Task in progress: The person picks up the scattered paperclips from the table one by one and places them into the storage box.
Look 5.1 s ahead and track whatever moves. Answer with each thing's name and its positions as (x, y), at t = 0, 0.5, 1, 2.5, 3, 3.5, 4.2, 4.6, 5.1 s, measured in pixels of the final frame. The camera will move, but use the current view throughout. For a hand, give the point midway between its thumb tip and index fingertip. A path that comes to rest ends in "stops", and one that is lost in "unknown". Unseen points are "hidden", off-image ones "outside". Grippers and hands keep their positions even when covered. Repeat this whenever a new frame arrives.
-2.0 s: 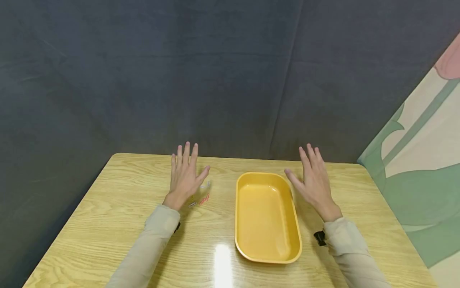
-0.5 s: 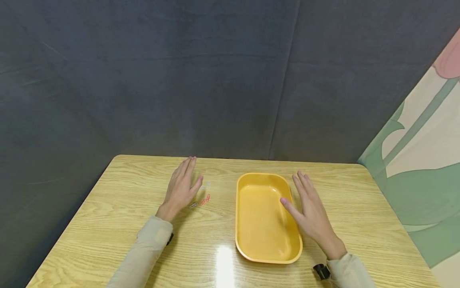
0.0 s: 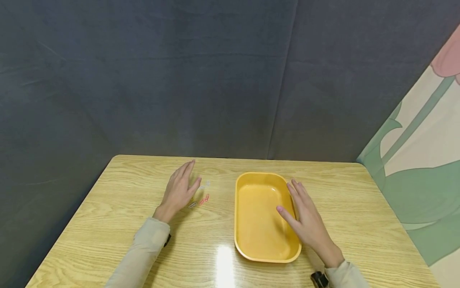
left hand: (202, 169) (203, 172) (203, 174) (205, 181) (208, 190) (210, 198) (210, 202) stops

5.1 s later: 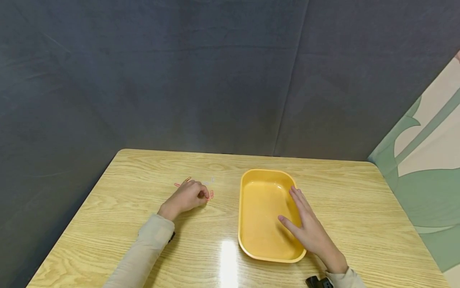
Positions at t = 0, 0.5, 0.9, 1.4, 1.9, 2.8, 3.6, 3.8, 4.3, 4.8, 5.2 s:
red paperclip: (208, 198) hidden hidden hidden (209, 195) (210, 196) (212, 195) (213, 195) (216, 195) (219, 193) (223, 192)
left hand: (213, 201) (213, 199) (213, 200) (213, 201) (211, 198) (213, 200) (218, 196) (219, 196) (220, 197) (224, 195) (227, 193)

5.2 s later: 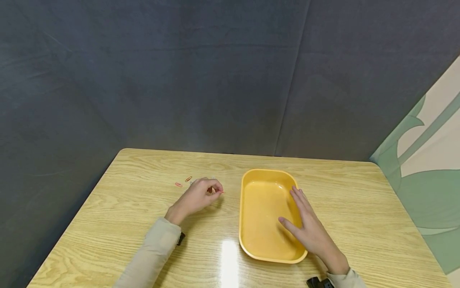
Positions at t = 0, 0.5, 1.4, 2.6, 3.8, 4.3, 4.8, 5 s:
red paperclip: (223, 192) (229, 191) (245, 194) (259, 196) (264, 204) stops
left hand: (227, 193) (234, 192) (249, 195) (264, 197) (269, 205) stops

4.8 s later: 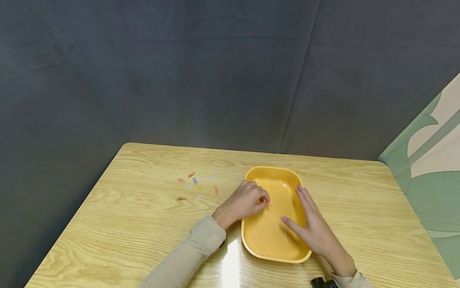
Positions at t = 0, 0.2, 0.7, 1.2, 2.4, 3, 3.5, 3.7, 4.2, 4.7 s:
left hand: (272, 205) (272, 204) (274, 199) (271, 192) (245, 185) (236, 186) (231, 188) (229, 189) (226, 192) (223, 193)

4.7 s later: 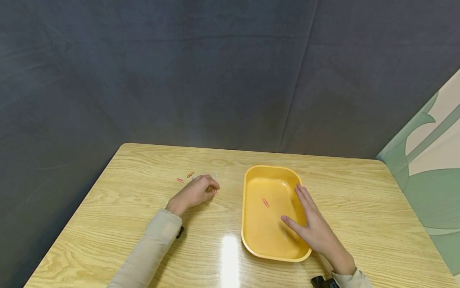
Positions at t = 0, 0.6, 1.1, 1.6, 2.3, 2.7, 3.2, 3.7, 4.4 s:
red paperclip: (216, 191) (216, 194) (217, 195) (217, 196) (221, 192) (223, 187) (227, 185) (230, 186) (241, 188)
left hand: (222, 192) (220, 194) (220, 196) (219, 198) (225, 193) (228, 189) (231, 186) (235, 186) (245, 188)

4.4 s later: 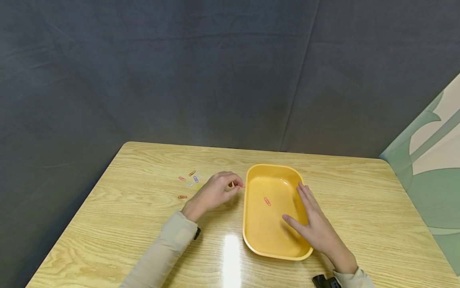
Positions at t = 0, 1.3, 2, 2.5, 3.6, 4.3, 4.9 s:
red paperclip: (242, 186) (262, 195) (266, 197) (268, 200) (269, 206) (269, 207) (266, 211)
left hand: (246, 187) (265, 195) (270, 197) (273, 201) (274, 206) stops

